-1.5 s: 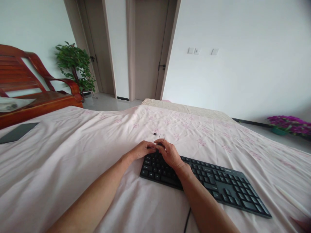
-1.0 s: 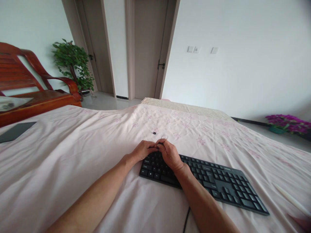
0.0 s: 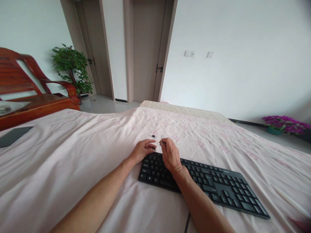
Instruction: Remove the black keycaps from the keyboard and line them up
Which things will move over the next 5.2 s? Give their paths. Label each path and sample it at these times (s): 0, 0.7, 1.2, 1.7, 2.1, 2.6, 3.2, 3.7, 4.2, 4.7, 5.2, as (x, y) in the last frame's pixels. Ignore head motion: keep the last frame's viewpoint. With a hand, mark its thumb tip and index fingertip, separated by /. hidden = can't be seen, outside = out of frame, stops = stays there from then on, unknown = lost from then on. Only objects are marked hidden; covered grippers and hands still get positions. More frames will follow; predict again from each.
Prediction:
wire keycap puller: (161, 141) (164, 143) hidden hidden hidden (162, 127) (167, 144) (159, 146) (164, 144) (164, 146) (168, 147)
black keycap: (154, 148) (158, 144) (158, 138) (156, 137) stops
left hand: (156, 151)/(156, 142) (152, 145)/(153, 138) (151, 145)/(154, 144) (150, 144)/(154, 144) (150, 145)/(154, 144) (150, 145)/(154, 144) (155, 149)/(158, 150) (156, 149)/(158, 151) (156, 150)/(159, 151) (159, 155)/(159, 156) (162, 154)/(162, 155)
right hand: (163, 143)/(160, 143) (160, 143)/(159, 144) (160, 137)/(160, 137) (158, 136)/(158, 136) (157, 136)/(157, 136) (161, 129)/(158, 133) (165, 142)/(162, 145) (157, 147)/(155, 150) (161, 146)/(158, 149) (160, 147)/(158, 152) (164, 147)/(161, 151)

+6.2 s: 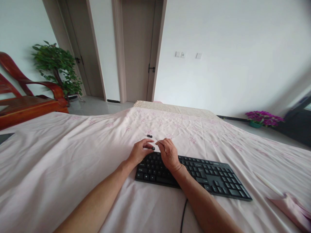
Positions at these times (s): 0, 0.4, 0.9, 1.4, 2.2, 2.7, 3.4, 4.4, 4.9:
wire keycap puller: (162, 145) (160, 148) (159, 149) (161, 141) (161, 135) (161, 131) (168, 142) (161, 145) (161, 146)
black keycap: (153, 148) (152, 147) (152, 148) (157, 143) (154, 137) stops
left hand: (153, 151)/(154, 142) (153, 149)/(152, 139) (155, 149)/(153, 140) (147, 145)/(149, 142) stops
right hand: (159, 144)/(156, 145) (155, 147)/(154, 147) (155, 149)/(154, 147) (158, 143)/(157, 143) (156, 137)/(155, 136) (157, 131)/(158, 135) (164, 143)/(164, 142) (158, 148)/(156, 151) (159, 148)/(157, 151)

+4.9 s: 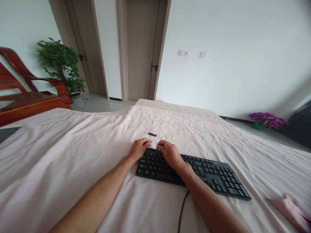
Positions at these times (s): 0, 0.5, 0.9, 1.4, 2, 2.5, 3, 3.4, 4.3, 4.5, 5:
wire keycap puller: (162, 143) (163, 145) (166, 147) (166, 144) (163, 147) hidden hidden hidden hidden hidden (171, 140)
black keycap: hidden hidden hidden (156, 145) (157, 146) (162, 139) (159, 135) stops
left hand: (150, 143)/(152, 143) (158, 152)/(161, 150) (161, 151)/(162, 152) (157, 147)/(158, 140) (158, 147)/(159, 139) (149, 139)/(152, 140) stops
right hand: (160, 145)/(158, 148) (161, 147)/(159, 149) (163, 147)/(160, 148) (166, 145)/(161, 143) (160, 146)/(160, 147) (164, 139)/(164, 140) (162, 135)/(162, 135) (160, 135)/(160, 135) (160, 135)/(160, 135) (161, 132)/(160, 135) (169, 135)/(164, 138)

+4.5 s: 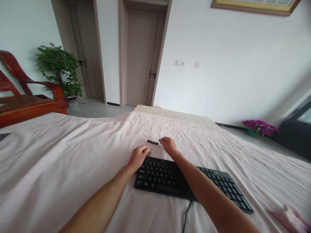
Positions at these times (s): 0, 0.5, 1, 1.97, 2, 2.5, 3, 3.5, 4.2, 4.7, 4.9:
wire keycap puller: hidden (171, 149) (170, 151) (159, 154) (158, 154) (165, 153) (171, 154) (169, 152) (170, 152) hidden hidden
black keycap: hidden hidden hidden hidden hidden hidden hidden (161, 155) (164, 151) (162, 144) (161, 144)
left hand: (149, 149)/(152, 149) (150, 150)/(152, 150) (157, 155)/(162, 154) (158, 160)/(162, 162) (158, 161)/(162, 162) (161, 162)/(164, 160) (165, 160)/(165, 161) (161, 157)/(162, 150) (160, 158)/(163, 153) (162, 160)/(164, 160) (162, 159)/(164, 160)
right hand: (160, 139)/(160, 142) (169, 143)/(164, 146) (165, 152)/(163, 155) (159, 155)/(157, 158) (160, 155)/(158, 158) (163, 155)/(161, 157) (168, 155)/(165, 157) (170, 152)/(164, 147) (167, 151)/(166, 152) (165, 144)/(164, 144) (163, 144)/(162, 144)

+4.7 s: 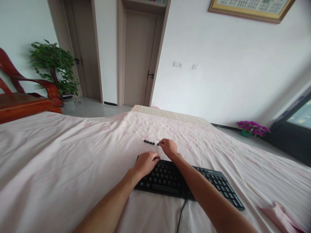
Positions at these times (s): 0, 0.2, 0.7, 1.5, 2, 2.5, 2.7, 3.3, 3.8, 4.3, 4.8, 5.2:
left hand: (158, 159)/(160, 160) (158, 159)/(160, 160) (158, 159)/(160, 160) (159, 160)/(161, 161) (159, 160)/(160, 161) (159, 160)/(160, 161) (160, 160)/(159, 161) (159, 160)/(160, 161) (163, 162)/(164, 160) (167, 162)/(167, 163) (163, 160)/(165, 156) (164, 158)/(164, 154)
right hand: (161, 144)/(160, 144) (160, 144)/(159, 144) (159, 143)/(158, 143) (172, 150)/(168, 153) (168, 155)/(166, 161) (169, 155)/(166, 161) (164, 158)/(163, 163) (163, 156)/(161, 162) (169, 156)/(166, 161) (173, 157)/(169, 162) (174, 159)/(167, 156) (166, 157)/(165, 157)

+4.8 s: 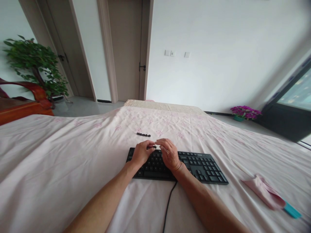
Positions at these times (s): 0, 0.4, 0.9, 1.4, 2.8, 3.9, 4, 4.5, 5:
wire keycap puller: (161, 146) (158, 147) (161, 139) hidden (168, 143) hidden hidden (166, 147) (164, 143)
black keycap: (155, 147) (153, 146) (156, 139) (152, 135) stops
left hand: (154, 148)/(156, 145) (154, 147)/(155, 143) (152, 149)/(155, 146) (153, 150)/(157, 150) (155, 152)/(159, 150) (159, 151)/(160, 152) (160, 151)/(160, 152) (162, 149)/(162, 152) (158, 147)/(159, 140)
right hand: (162, 146)/(155, 144) (156, 146)/(155, 146) (158, 139)/(158, 140) (154, 135)/(154, 135) (165, 142)/(163, 141) (158, 147)/(156, 149) (159, 146)/(157, 148) (164, 146)/(161, 148) (164, 143)/(160, 140)

